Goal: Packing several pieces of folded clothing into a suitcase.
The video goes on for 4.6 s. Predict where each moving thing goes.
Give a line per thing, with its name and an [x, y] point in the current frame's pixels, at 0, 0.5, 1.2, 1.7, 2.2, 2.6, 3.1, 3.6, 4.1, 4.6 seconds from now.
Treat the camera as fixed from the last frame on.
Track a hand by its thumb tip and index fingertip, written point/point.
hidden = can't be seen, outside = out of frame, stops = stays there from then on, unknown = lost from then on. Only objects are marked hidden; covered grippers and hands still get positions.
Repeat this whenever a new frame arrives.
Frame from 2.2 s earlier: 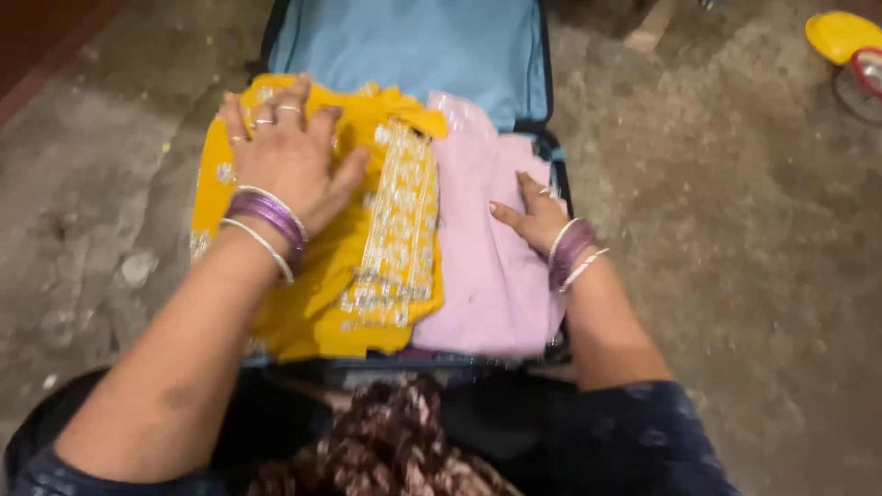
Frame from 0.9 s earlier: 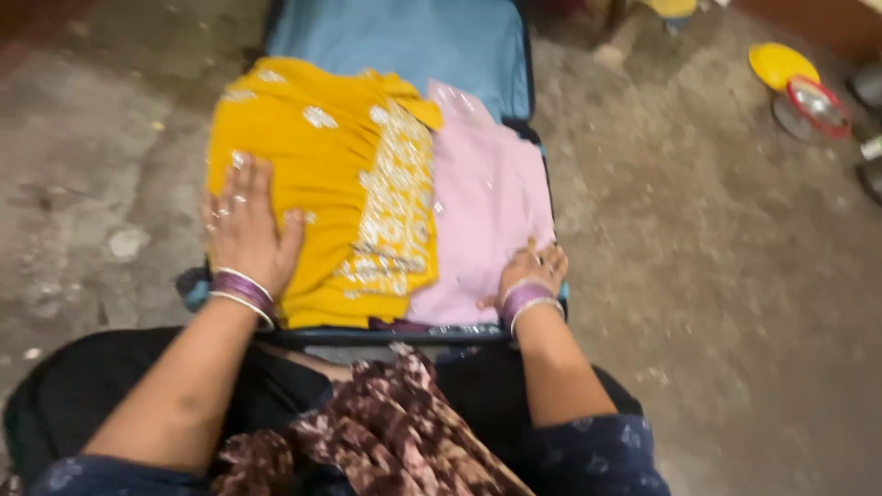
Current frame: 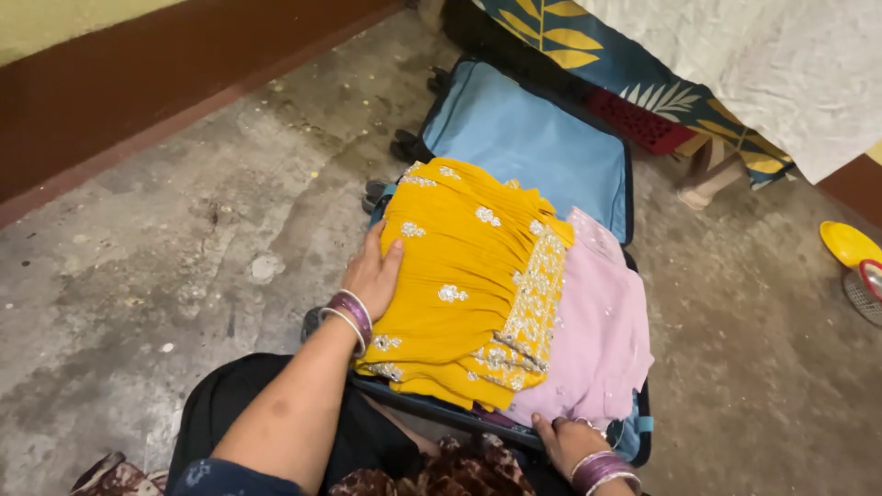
left hand: [398, 243]/[381, 221] [418, 255]/[388, 218] [458, 323]/[442, 255] [455, 321]/[442, 256] [447, 315]/[440, 255] [427, 327]/[434, 257] [425, 322]/[428, 256] [437, 276]/[416, 250] [484, 262]/[465, 231] [459, 312]/[464, 257]
right hand: [539, 418]/[561, 436] [542, 409]/[556, 416] [441, 231]/[468, 199] [443, 226]/[469, 196] [457, 322]/[475, 275] [451, 324]/[467, 275] [446, 325]/[463, 274] [482, 283]/[492, 250] [492, 257]/[492, 246] [486, 317]/[483, 303]

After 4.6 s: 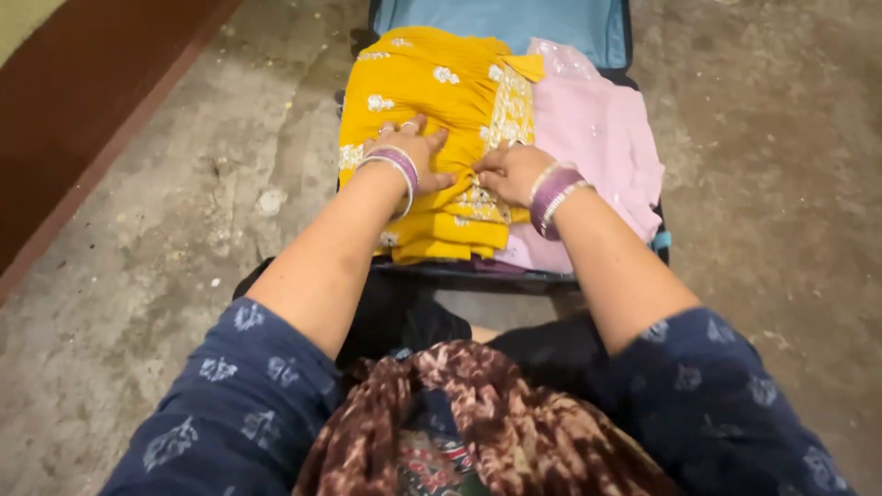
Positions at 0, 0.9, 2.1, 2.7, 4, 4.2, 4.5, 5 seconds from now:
left hand: [450, 182]/[443, 125] [442, 91]/[426, 102] [439, 81]/[423, 76] [437, 134]/[389, 95] [404, 88]/[383, 92] [407, 85]/[369, 84] [405, 98]/[376, 81] [446, 128]/[426, 94]
right hand: [483, 181]/[479, 170] [485, 185]/[481, 177] [447, 81]/[443, 82] [476, 210]/[488, 149] [598, 152]/[610, 120] [597, 160]/[610, 119] [610, 158]/[622, 132] [553, 256]/[606, 187]

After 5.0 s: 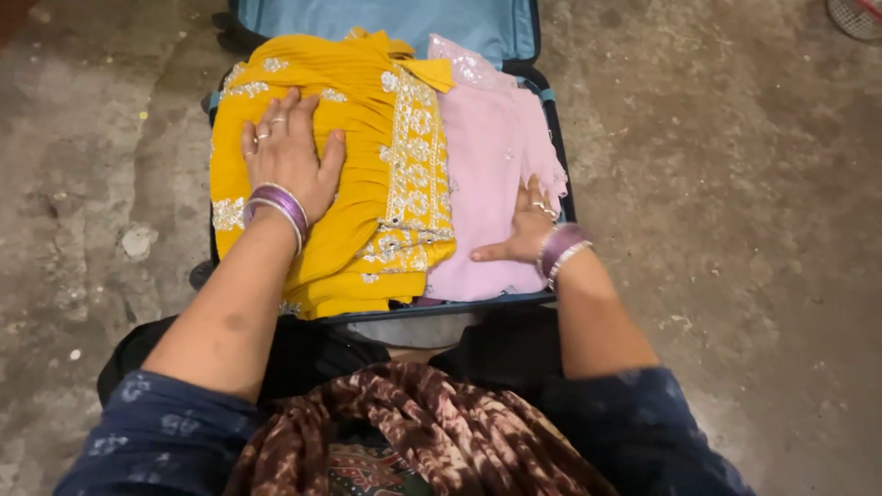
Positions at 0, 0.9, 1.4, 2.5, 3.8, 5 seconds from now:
left hand: [340, 135]/[313, 96] [377, 142]/[344, 85] [367, 131]/[345, 87] [391, 202]/[372, 149] [261, 57]/[241, 34] [385, 126]/[355, 75]
right hand: [476, 259]/[525, 181] [481, 160]/[523, 106] [449, 182]/[499, 118] [460, 246]/[470, 237] [364, 194]/[385, 116] [477, 161]/[509, 113]

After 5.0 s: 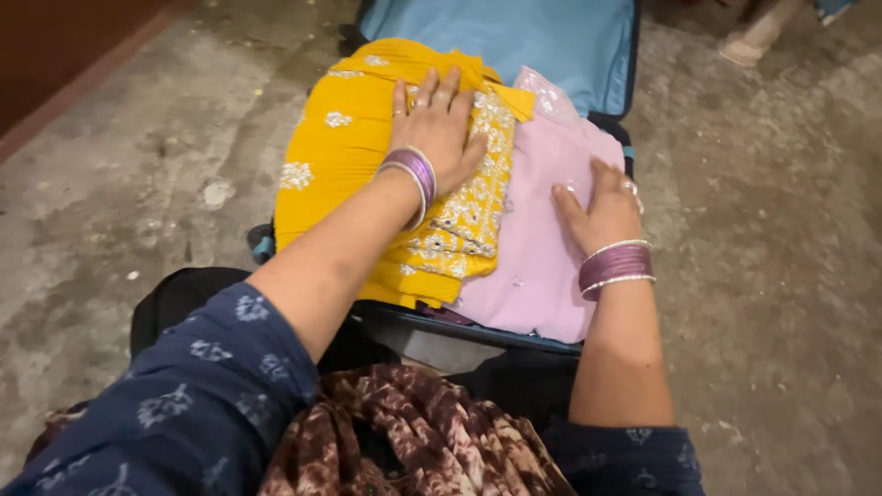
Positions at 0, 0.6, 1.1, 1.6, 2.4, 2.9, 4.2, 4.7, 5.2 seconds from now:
left hand: [476, 138]/[459, 88] [472, 152]/[461, 93] [397, 141]/[366, 102] [393, 141]/[366, 102] [377, 205]/[346, 157] [420, 121]/[394, 77] [471, 109]/[436, 86] [463, 125]/[435, 89] [451, 189]/[434, 127]
right hand: [552, 191]/[593, 152] [537, 196]/[599, 176] [555, 213]/[611, 219] [553, 211]/[615, 210] [512, 306]/[592, 242] [490, 222]/[528, 181] [517, 118]/[530, 110] [528, 159]/[548, 131] [520, 233]/[537, 183]

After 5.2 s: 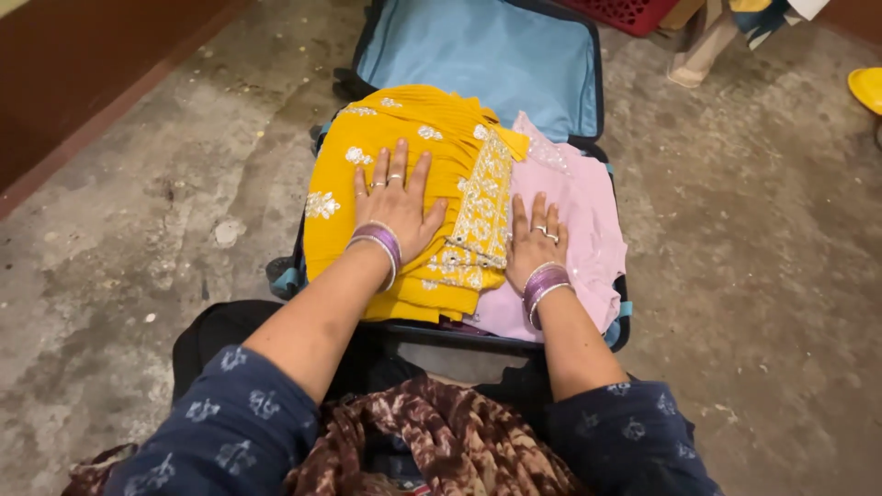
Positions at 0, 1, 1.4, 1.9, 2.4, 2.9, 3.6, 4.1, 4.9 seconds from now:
yellow embroidered garment: [408, 201] [408, 195] [415, 186] [417, 178] [412, 191] [459, 161] [361, 156] [172, 237] [148, 228]
left hand: [442, 203]/[423, 150] [316, 170]/[285, 168] [351, 143]/[364, 129] [360, 139]/[372, 129] [340, 182]/[348, 193] [412, 128]/[428, 145] [298, 195]/[329, 180] [84, 281]/[109, 274] [389, 243]/[388, 230]
right hand: [508, 242]/[519, 196] [463, 214]/[497, 180] [503, 188]/[489, 174] [510, 187]/[497, 176] [480, 192]/[514, 170] [517, 167]/[525, 138] [352, 211]/[388, 113] [171, 267]/[143, 210] [464, 209]/[468, 187]

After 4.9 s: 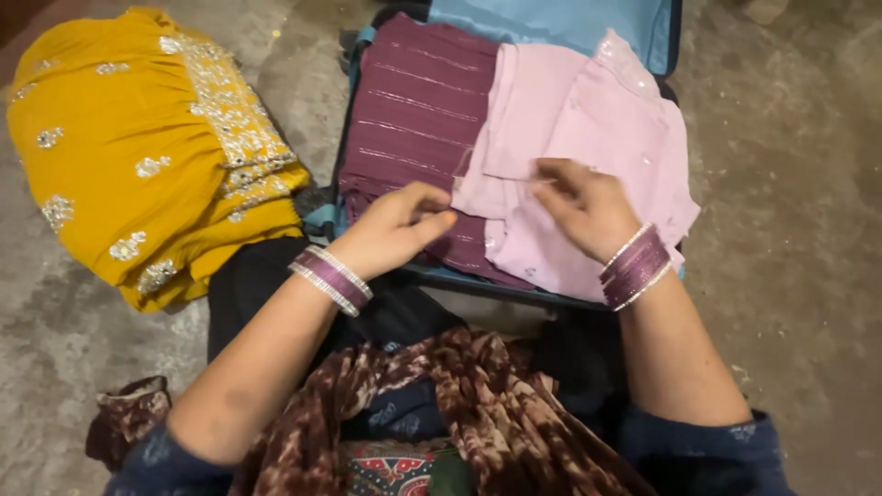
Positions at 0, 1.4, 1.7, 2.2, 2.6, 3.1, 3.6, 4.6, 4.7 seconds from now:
pink sequined scalloped garment: [606, 168] [606, 168] [569, 242] [536, 255] [533, 292] [534, 309] [521, 330] [520, 313] [523, 314]
plain pink folded garment: [521, 117] [521, 117] [521, 117] [521, 117] [521, 117] [521, 117] [551, 146] [740, 176] [780, 204]
left hand: [450, 221]/[447, 204] [572, 276]/[562, 228] [486, 245]/[485, 229] [479, 255]/[483, 244] [481, 278]/[502, 276] [479, 321]/[491, 293] [481, 364]/[486, 278] [472, 318]/[481, 252] [481, 315]/[487, 248]
right hand: [537, 191]/[540, 163] [640, 184]/[663, 172] [538, 331]/[522, 313] [638, 224]/[633, 171] [524, 333]/[524, 315] [528, 366]/[533, 289] [676, 170]/[694, 184] [849, 184]/[866, 170] [873, 205]/outside

